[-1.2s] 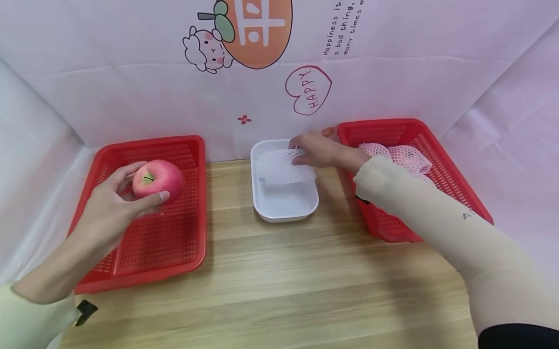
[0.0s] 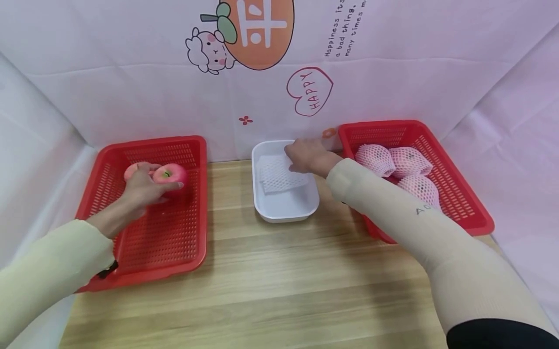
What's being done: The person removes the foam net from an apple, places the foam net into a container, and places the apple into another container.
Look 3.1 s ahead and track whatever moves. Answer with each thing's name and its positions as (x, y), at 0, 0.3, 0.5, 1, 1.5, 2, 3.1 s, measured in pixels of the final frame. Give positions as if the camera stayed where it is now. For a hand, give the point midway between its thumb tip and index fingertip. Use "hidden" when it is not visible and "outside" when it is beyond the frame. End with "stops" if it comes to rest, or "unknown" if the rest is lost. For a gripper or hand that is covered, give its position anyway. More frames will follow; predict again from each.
red apple: (170, 179) (174, 178) (179, 177) (182, 176) stops
left hand: (176, 174) (181, 174) (184, 173) (186, 173) (186, 169) (183, 167) (178, 158)
right hand: (297, 164) (298, 164) (298, 164) (296, 160) (300, 153) (296, 159) (330, 150)

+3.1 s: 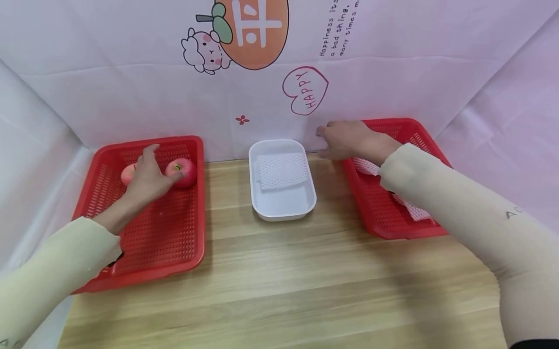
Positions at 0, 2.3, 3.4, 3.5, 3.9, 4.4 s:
red-yellow apple: hidden hidden (410, 179) (409, 175) (397, 165) (368, 176)
white foam net: (415, 209) hidden (417, 186) (416, 183) (401, 170) (364, 177)
left hand: (174, 158) (236, 203) (253, 225) (255, 227) (263, 238) (268, 239)

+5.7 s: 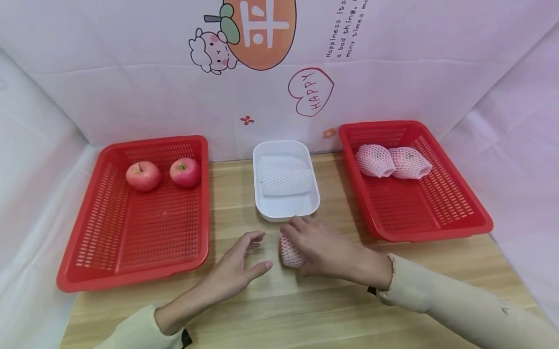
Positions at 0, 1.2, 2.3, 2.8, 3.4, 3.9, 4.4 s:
red-yellow apple: (298, 249) (289, 252) (290, 252) (288, 254) (281, 253) (278, 252) (274, 253)

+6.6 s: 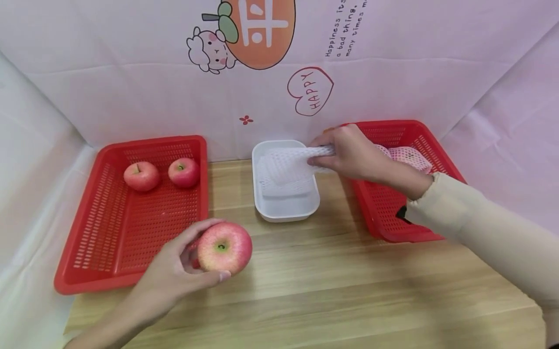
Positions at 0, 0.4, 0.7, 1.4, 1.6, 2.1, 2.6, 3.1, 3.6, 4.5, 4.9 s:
red-yellow apple: (224, 248) (199, 224) (173, 205) (161, 197) (167, 198) (174, 195) (177, 195) (182, 198) stops
white foam net: (293, 163) (287, 141) (283, 142) (280, 154) (280, 157) (280, 162) (280, 162) (280, 162) (283, 160) stops
left hand: (233, 246) (206, 218) (177, 198) (168, 184) (174, 184) (187, 187) (192, 188) (194, 193) (196, 197) (193, 195) (182, 188)
right hand: (313, 159) (303, 139) (297, 136) (291, 144) (290, 147) (293, 156) (292, 155) (291, 154) (290, 151) (308, 138) (330, 131)

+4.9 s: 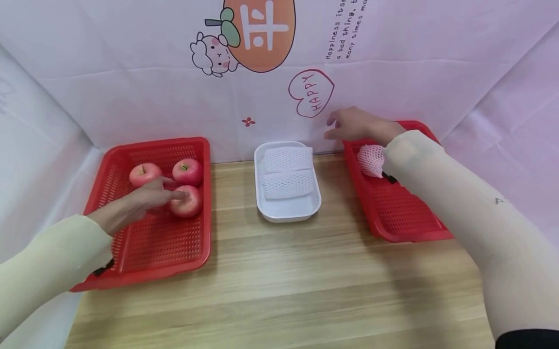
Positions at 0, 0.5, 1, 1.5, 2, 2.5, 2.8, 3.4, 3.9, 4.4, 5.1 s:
apple wrapped in foam net: (373, 161) (373, 161) (373, 161) (373, 161) (376, 161) (375, 160) (375, 159) (376, 155) (377, 152) (373, 149) (339, 174)
left hand: (186, 189) (173, 168) (190, 166) (210, 181) (221, 196) (228, 203) (230, 205) (237, 212) (244, 222) (251, 227) (265, 245)
right hand: (331, 132) (364, 127) (387, 137) (377, 153) (373, 161) unknown

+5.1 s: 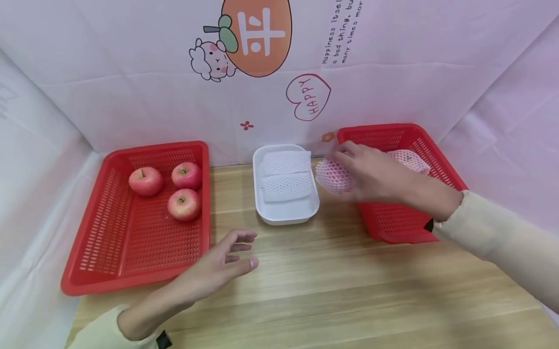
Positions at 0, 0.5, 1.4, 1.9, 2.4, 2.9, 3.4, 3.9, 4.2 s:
apple wrapped in foam net: (335, 175) (313, 212) (287, 259) (283, 264) (283, 262) (289, 261) stops
left hand: (263, 247) (269, 253) (266, 256) (265, 257) (264, 258) (265, 264) (271, 261) stops
right hand: (338, 178) (315, 217) (288, 263) (285, 268) (286, 266) (298, 258) stops

